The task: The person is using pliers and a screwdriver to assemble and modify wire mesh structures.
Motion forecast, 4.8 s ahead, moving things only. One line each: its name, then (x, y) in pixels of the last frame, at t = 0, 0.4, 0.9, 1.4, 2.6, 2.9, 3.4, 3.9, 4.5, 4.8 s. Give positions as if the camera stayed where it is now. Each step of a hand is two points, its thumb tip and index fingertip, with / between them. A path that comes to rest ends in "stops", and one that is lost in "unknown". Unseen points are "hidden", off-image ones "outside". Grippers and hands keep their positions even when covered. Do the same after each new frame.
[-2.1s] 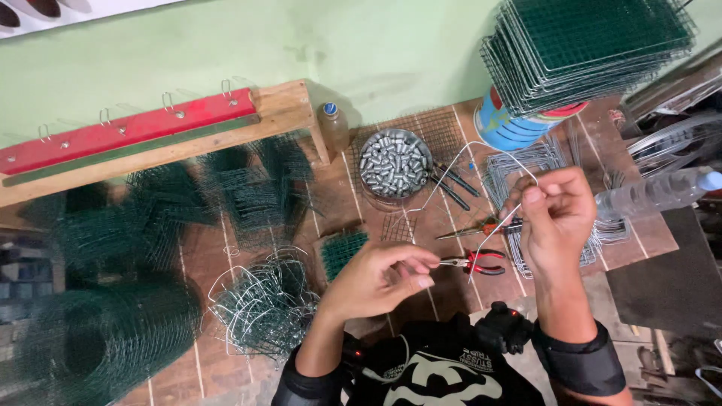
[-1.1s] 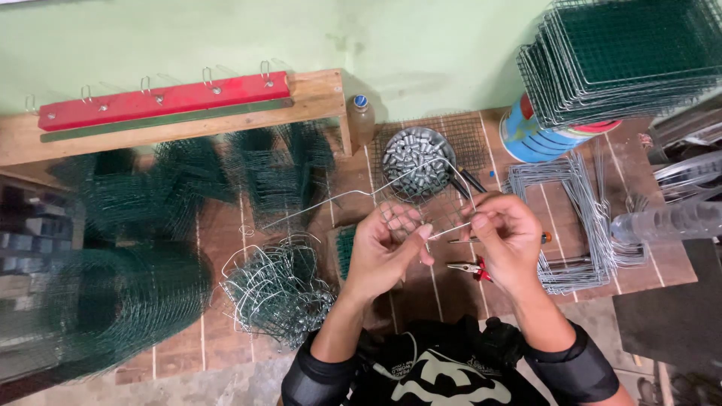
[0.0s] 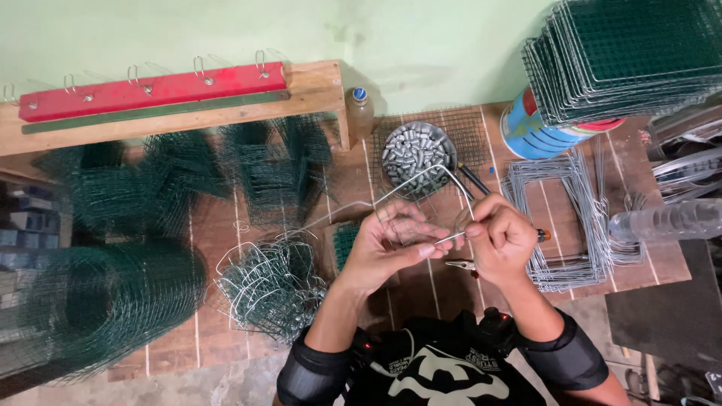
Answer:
bent silver wire frame with mesh: (431, 194) (427, 199) (426, 201) (430, 201) (444, 187) (444, 194) (451, 201) (444, 216) (488, 202) (477, 198)
left hand: (428, 248)/(422, 220) (432, 254)/(419, 227) (428, 247)/(414, 226) (431, 250)/(419, 228) (402, 249)/(387, 208) (408, 258)/(409, 211) (411, 258)/(398, 204) (423, 262)/(400, 211) (452, 273)/(451, 246) (452, 253)/(463, 226)
right hand: (468, 223)/(498, 240) (464, 230)/(495, 243) (453, 244)/(488, 248) (453, 240)/(502, 251) (473, 216)/(506, 222) (474, 221)/(506, 225) (479, 222)/(507, 225) (474, 233)/(510, 242) (527, 223)/(557, 242) (519, 223)/(540, 229)

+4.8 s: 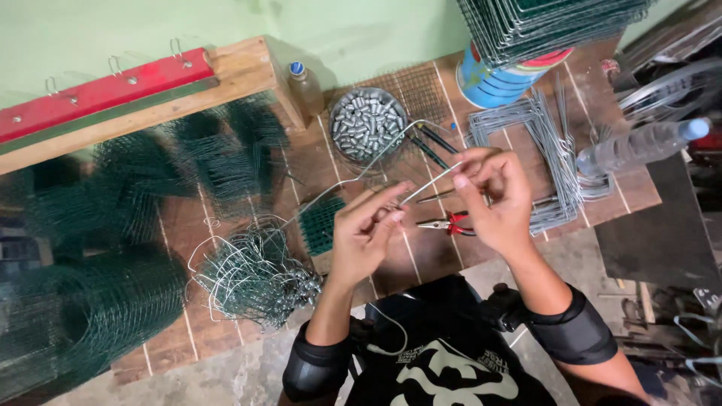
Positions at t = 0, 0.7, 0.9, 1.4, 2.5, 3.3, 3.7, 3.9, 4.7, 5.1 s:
bent silver wire frame with mesh: (415, 156) (362, 102) (367, 107) (337, 131) (376, 106) (345, 115) (421, 115) (433, 116) (426, 112) (426, 114)
red-handled needle-nose pliers: (449, 224) (449, 224) (443, 230) (442, 233) (448, 208) (453, 196) (558, 53) (563, 36) (553, 54) (549, 66)
left hand: (399, 214)/(404, 185) (383, 183)/(371, 147) (399, 193)/(377, 156) (383, 206)/(355, 171) (394, 185)/(371, 146) (380, 196)/(350, 155) (407, 199)/(399, 163) (414, 197)/(411, 171) (410, 183)/(407, 167) (404, 180)/(401, 167)
right hand: (460, 176)/(480, 178) (454, 251)/(437, 227) (451, 245)/(438, 223) (450, 241)/(444, 227) (455, 214)/(458, 205) (465, 207)/(463, 206) (500, 118)/(518, 118) (488, 105)/(518, 107) (477, 111)/(492, 103) (476, 117)/(500, 121)

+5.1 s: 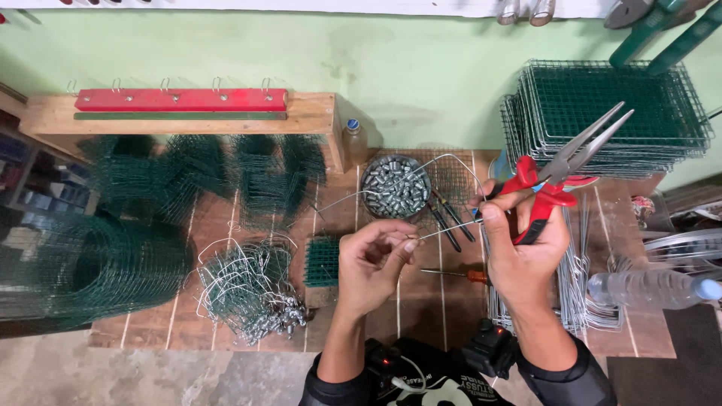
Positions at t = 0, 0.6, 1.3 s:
red-handled needle-nose pliers: (545, 180) (544, 174) (518, 170)

